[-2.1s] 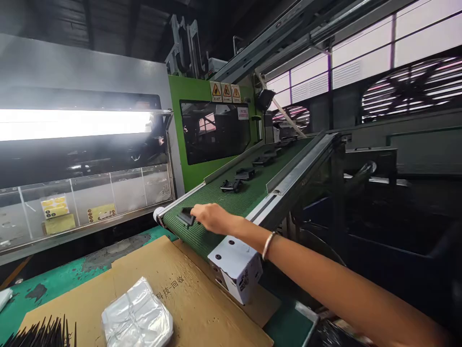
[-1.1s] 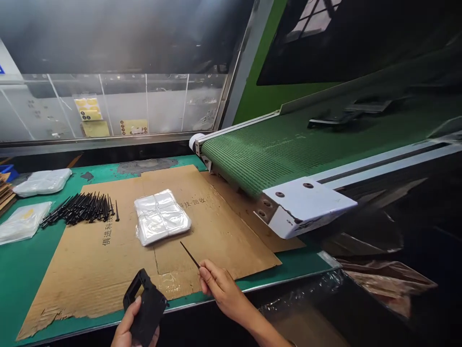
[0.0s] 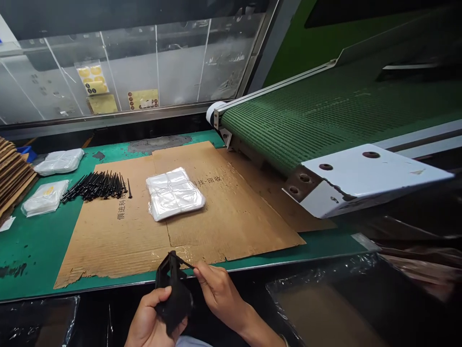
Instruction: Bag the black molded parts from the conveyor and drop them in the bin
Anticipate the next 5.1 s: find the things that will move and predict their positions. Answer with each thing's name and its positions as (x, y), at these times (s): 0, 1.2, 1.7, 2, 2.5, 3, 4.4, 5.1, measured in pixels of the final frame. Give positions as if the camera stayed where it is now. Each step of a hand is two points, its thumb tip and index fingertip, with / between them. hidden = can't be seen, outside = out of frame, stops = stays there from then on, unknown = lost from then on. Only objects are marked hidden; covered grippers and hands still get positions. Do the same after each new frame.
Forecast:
black molded plastic bracket: (173, 293) (172, 306) (178, 341) (174, 337) (174, 334) (172, 283) (175, 316) (170, 334)
thin black plastic spike: (192, 267) (193, 281) (182, 308) (185, 307) (190, 305) (174, 317) (188, 273) (223, 226)
left hand: (170, 285)/(169, 282) (174, 307)/(177, 293) (172, 330)/(187, 329) (163, 317)/(172, 312) (167, 312)/(174, 303) (168, 271)/(171, 264) (176, 304)/(178, 276) (175, 303)/(190, 310)
right hand: (197, 269)/(196, 286) (196, 281)/(200, 303) (193, 310)/(196, 330) outside (206, 320)/(192, 325) (196, 336)/(183, 310) (197, 277)/(203, 301) (221, 230)/(222, 235)

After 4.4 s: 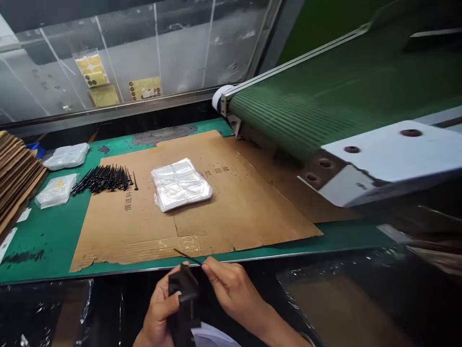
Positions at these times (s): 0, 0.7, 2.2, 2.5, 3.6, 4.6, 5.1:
black molded plastic bracket: (185, 303) (181, 319) (204, 277) (204, 277) (197, 302) (212, 311) (208, 309)
thin black plastic spike: (198, 262) (238, 216) (240, 220) stops
large clear plastic bin liner: (47, 313) (47, 313) outside outside outside outside outside
left hand: (186, 292)/(188, 265) (185, 290)/(200, 297) outside outside outside outside outside
right hand: (207, 267)/(213, 289) (232, 221)/(233, 226) (207, 289)/(207, 271) (212, 287)/(207, 271) (205, 282)/(195, 283) (224, 288)/(204, 286) (219, 288)/(205, 293)

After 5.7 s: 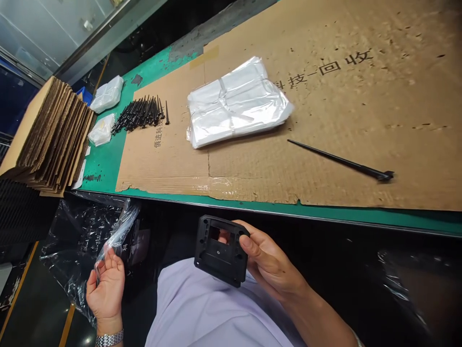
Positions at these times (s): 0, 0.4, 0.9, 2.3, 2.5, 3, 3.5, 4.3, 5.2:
black molded plastic bracket: (222, 251) (217, 247) (211, 244) (223, 249) (221, 248) (225, 255) (200, 259) (162, 220) (133, 211)
large clear plastic bin liner: (90, 249) (89, 248) (91, 250) (99, 257) (99, 257) (66, 204) stops
left hand: (98, 269)/(96, 265) (94, 269)/(94, 257) (114, 261)/(112, 267) (138, 258)/(138, 256) (141, 263)/(143, 262) (170, 248)/(166, 264) (190, 237)/(198, 229) (184, 220)/(194, 212) (154, 197)/(190, 194)
right hand: (238, 235)/(225, 236) (236, 234)/(224, 235) (234, 232)/(222, 234) (237, 237)/(224, 239) (236, 237)/(224, 240) (233, 227)/(222, 234) (237, 224)/(218, 225) (223, 205)/(212, 211) (196, 213)/(185, 205)

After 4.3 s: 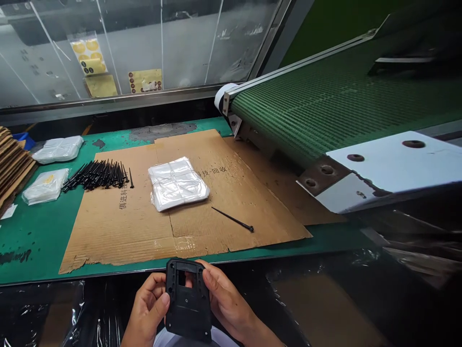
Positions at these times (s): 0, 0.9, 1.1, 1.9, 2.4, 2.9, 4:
black molded plastic bracket: (188, 299) (149, 298) (147, 296) (166, 244) (175, 246) stops
small clear plastic bag: hidden hidden hidden hidden hidden (181, 182) (197, 232)
left hand: (169, 291)/(172, 279) (130, 270)/(165, 259) (134, 264)/(168, 257) (173, 229)/(162, 216) (160, 216)/(157, 207) (173, 180)/(168, 165) (186, 226)/(182, 236)
right hand: (202, 268)/(189, 274) (192, 282)/(176, 275) (195, 279)/(182, 273) (198, 233)/(190, 230) (175, 186)/(177, 190) (169, 163)/(171, 171) (177, 240)/(196, 239)

